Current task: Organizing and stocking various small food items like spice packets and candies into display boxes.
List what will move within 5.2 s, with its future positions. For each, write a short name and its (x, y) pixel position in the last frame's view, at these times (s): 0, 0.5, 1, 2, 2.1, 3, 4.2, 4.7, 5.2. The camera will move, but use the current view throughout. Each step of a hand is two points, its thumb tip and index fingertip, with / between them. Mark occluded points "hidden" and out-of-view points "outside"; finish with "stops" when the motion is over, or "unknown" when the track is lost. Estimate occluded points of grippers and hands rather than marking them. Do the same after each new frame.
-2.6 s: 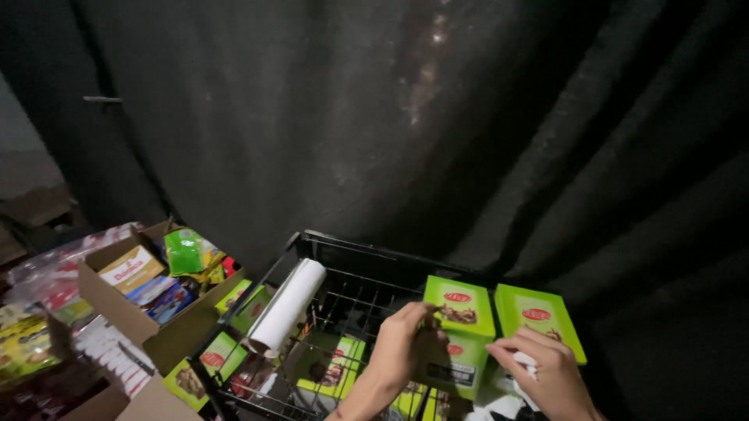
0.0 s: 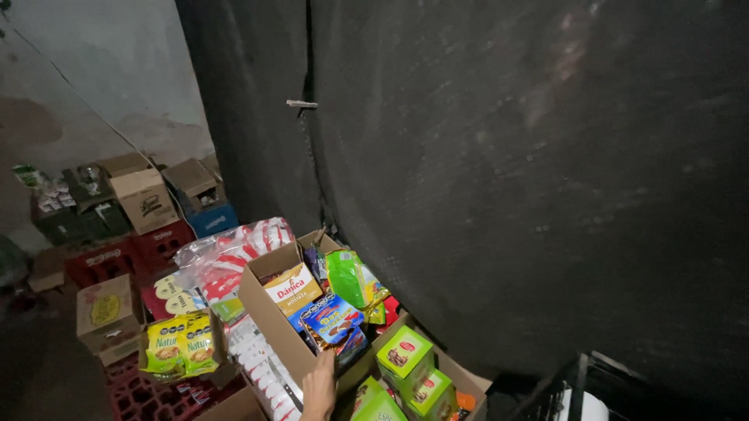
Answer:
blue candy display box: (332, 324) (311, 319) (413, 385) (443, 403) (444, 406) (435, 395) stops
crumpled white paper towel: hidden hidden outside (500, 351) (504, 336) (527, 339) stops
gold-wrapped candy: hidden hidden hidden hidden hidden hidden (436, 378) (423, 343) (380, 303)
left hand: (320, 380)/(335, 354) (285, 383)/(296, 374) outside outside outside (403, 342)/(408, 344) (414, 354)/(418, 348) (413, 352)/(421, 332) (367, 316)/(374, 297)

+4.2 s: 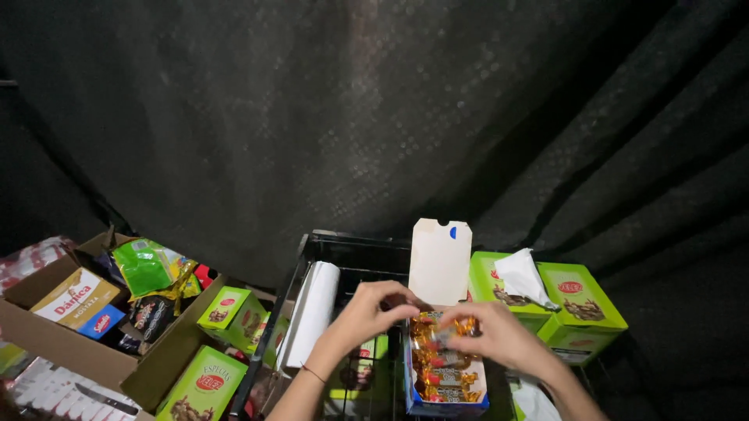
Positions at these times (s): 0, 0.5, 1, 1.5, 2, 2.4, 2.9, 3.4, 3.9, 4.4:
gold-wrapped candy: (452, 330) (430, 299) (369, 271) (369, 283) stops
gold-wrapped candy: hidden hidden hidden hidden hidden hidden (436, 314) (438, 309) (436, 295) (407, 275)
left hand: (421, 312)/(422, 306) (417, 312)/(421, 290) (355, 289)/(360, 267) (345, 301)/(358, 280) (345, 293)/(358, 276) (392, 286)/(405, 270) (432, 314)/(423, 294) (433, 322)/(435, 304) (425, 307)/(421, 286) (380, 295)/(401, 269)
right hand: (449, 346)/(437, 331) (429, 307)/(429, 291) (443, 306)/(437, 304) (428, 342)/(414, 309) (430, 342)/(414, 304) (436, 346)/(435, 337) (440, 338)/(441, 321) (437, 317)/(439, 304) (436, 311)/(434, 284) (435, 312)/(437, 274)

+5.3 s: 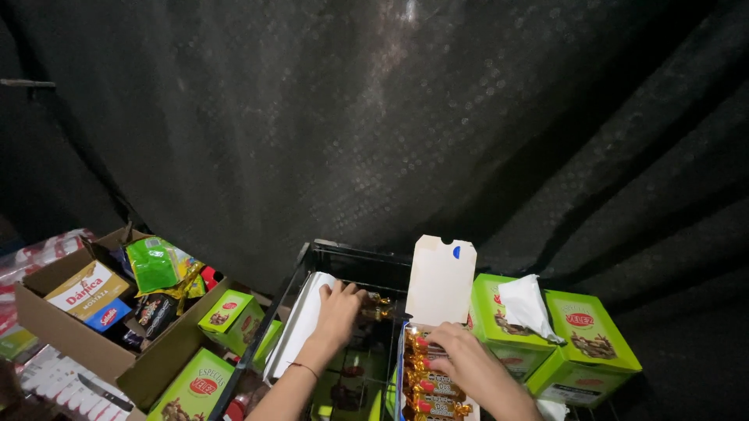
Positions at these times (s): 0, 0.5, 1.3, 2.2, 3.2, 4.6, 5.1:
gold-wrapped candy: hidden hidden (433, 334) (439, 318) (366, 324) (359, 308) (359, 308)
left hand: (344, 314)/(364, 301) (340, 315)/(359, 299) (425, 338)/(418, 320) (432, 338)/(434, 313) (370, 332)/(356, 325) (412, 319)/(418, 319) (430, 354)/(436, 322)
right hand: (425, 368)/(420, 346) (427, 365)/(416, 329) (435, 358)/(422, 326) (427, 336)/(430, 310) (424, 394)/(429, 377) (427, 360)/(420, 333) (426, 347)/(434, 329)

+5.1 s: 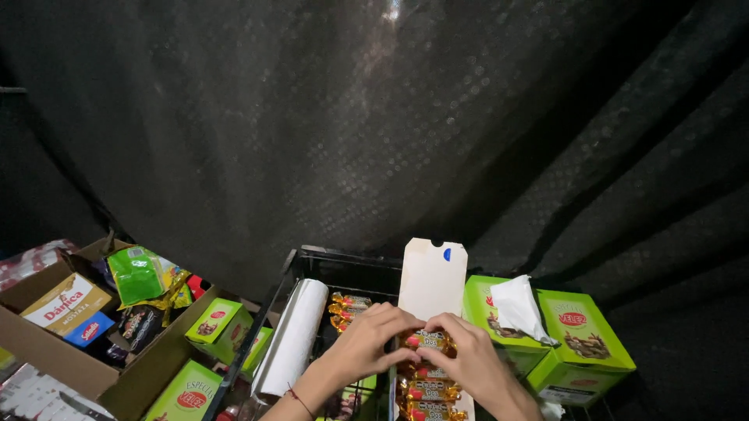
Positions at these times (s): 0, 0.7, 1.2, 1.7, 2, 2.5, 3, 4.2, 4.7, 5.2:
gold-wrapped candy: (429, 340) (411, 339) (393, 330) (361, 340) (355, 347) (355, 343) (353, 338) (330, 349) stops
gold-wrapped candy: hidden hidden hidden hidden hidden hidden hidden (426, 349) (424, 336) (417, 330)
left hand: (422, 361)/(428, 328) (414, 339)/(418, 331) (405, 341)/(412, 317) (356, 348)/(359, 338) (331, 342)/(341, 339) (331, 339)/(346, 331) (371, 352)/(366, 326) (419, 362)/(422, 323) (415, 344)/(409, 321) (406, 339)/(406, 318)
right hand: (418, 353)/(426, 334) (422, 349)/(425, 335) (422, 339)/(425, 320) (425, 376)/(423, 373) (424, 383)/(419, 366) (413, 390)/(414, 367) (417, 391)/(408, 339) (422, 336)/(426, 328) (416, 359)/(416, 325) (419, 352)/(421, 315)

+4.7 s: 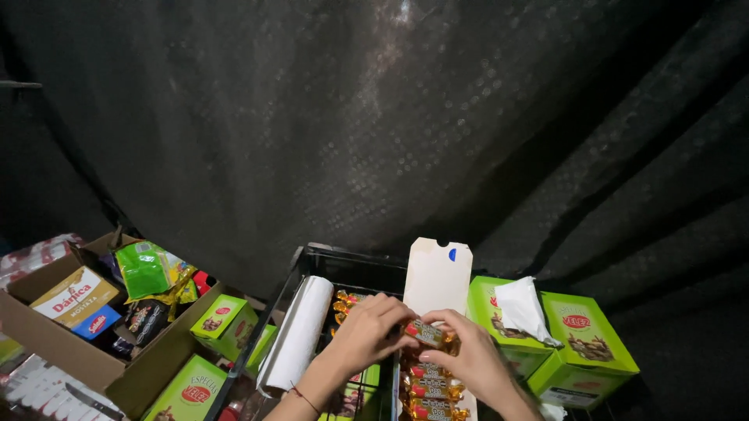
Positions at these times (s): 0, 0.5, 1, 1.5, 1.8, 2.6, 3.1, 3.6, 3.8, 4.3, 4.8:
gold-wrapped candy: (429, 334) (423, 329) (360, 351) (353, 356) (355, 356) stops
gold-wrapped candy: hidden hidden hidden hidden hidden (428, 335) (437, 328) (426, 314) (411, 303) (361, 353) (346, 378)
left hand: (420, 343)/(414, 321) (411, 338)/(411, 317) (352, 370)/(356, 343) (325, 361)/(339, 351) (339, 355)/(349, 346) (437, 339)/(430, 313) (428, 341)/(431, 309) (416, 324)/(421, 302) (403, 311)/(410, 290) (367, 355)/(365, 355) (334, 379)/(346, 368)
right hand: (420, 358)/(422, 324) (424, 351)/(426, 314) (427, 361)/(412, 339) (431, 371)/(406, 335) (436, 372)/(407, 334) (433, 354)/(424, 344) (428, 339)/(429, 317) (433, 330)/(440, 301) (440, 323)/(443, 301) (414, 392)/(417, 385) (417, 401)/(417, 384)

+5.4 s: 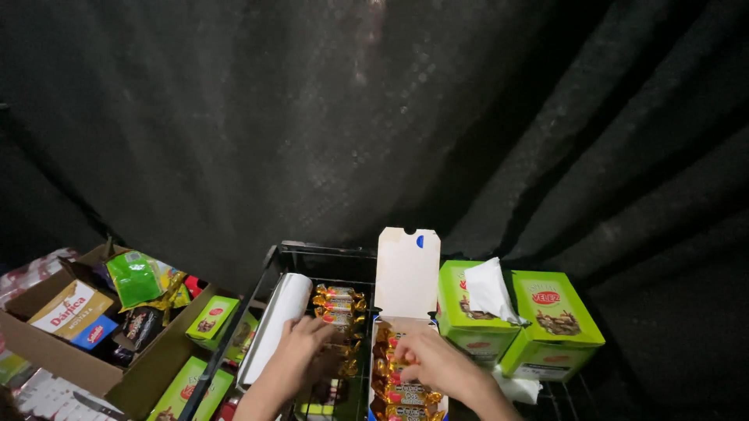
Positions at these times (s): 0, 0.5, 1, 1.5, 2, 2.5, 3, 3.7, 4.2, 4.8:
gold-wrapped candy: (407, 359) (401, 324) (402, 323) (391, 312) (340, 378) (333, 391) stops
gold-wrapped candy: hidden hidden hidden hidden hidden (408, 391) (408, 392) (402, 361) (401, 333) (356, 285)
left hand: (318, 358)/(338, 339) (401, 333)/(397, 307) (405, 338)/(406, 310) (386, 322)/(389, 299) (339, 392)/(335, 368) (334, 407)/(332, 386) (327, 392)/(322, 374) (400, 331)/(395, 324) (396, 353)/(403, 309) (345, 296)/(350, 277)
right hand: (397, 380)/(397, 372) (404, 321)/(399, 307) (405, 312)/(401, 296) (424, 303)/(413, 285) (390, 383)/(395, 377) (401, 409)/(401, 385) (401, 410)/(401, 389) (388, 356)/(393, 361) (401, 322)/(404, 322) (407, 317)/(402, 295)

